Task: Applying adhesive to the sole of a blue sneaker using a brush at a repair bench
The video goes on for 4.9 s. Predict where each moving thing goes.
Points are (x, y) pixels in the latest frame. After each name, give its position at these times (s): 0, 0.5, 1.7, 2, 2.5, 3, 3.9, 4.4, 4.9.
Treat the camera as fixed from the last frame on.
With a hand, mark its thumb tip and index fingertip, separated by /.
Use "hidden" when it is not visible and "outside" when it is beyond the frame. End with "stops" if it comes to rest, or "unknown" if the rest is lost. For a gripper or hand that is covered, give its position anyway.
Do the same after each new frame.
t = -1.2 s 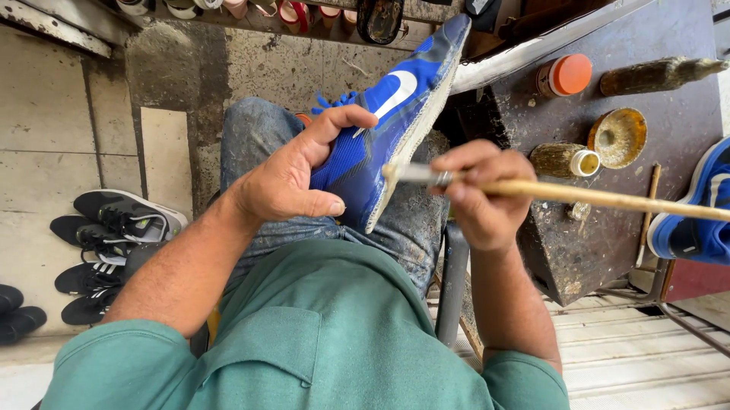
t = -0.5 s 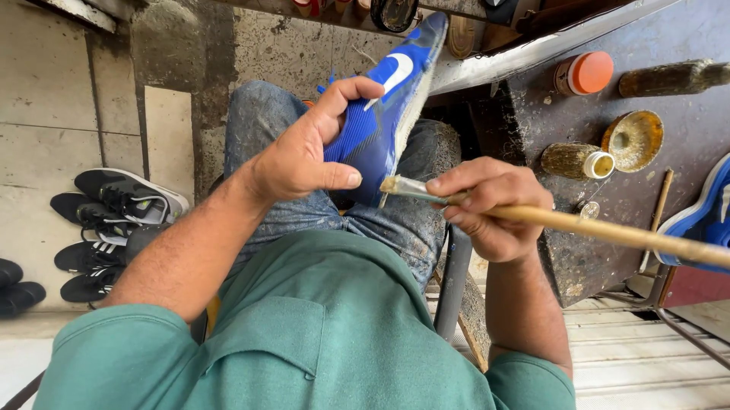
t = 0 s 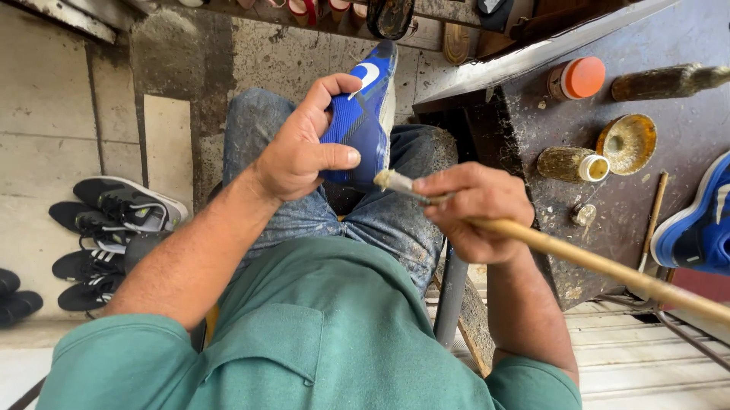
blue sneaker without outsole: (363, 120) (355, 104) (412, 193) (410, 189) (407, 188) (411, 189) (376, 145) hidden outside
long wooden-handled brush: (559, 247) (557, 239) (538, 300) (524, 290) (541, 256) (530, 275) (636, 367) (562, 288) (619, 283)
left hand: (354, 159)/(356, 86) (333, 158)/(336, 75) (355, 211)/(385, 180) (344, 203)/(373, 178) (345, 204)/(372, 178) (348, 212)/(373, 186) (273, 239)/(305, 167) unknown
right hand: (431, 209)/(436, 214) (415, 218)/(426, 218) (469, 208)/(470, 225) (463, 202)/(464, 211) (458, 185)/(461, 196) (427, 216)/(430, 223) (508, 320)/(501, 314) (497, 272)/(503, 268) (611, 275)/(636, 268)

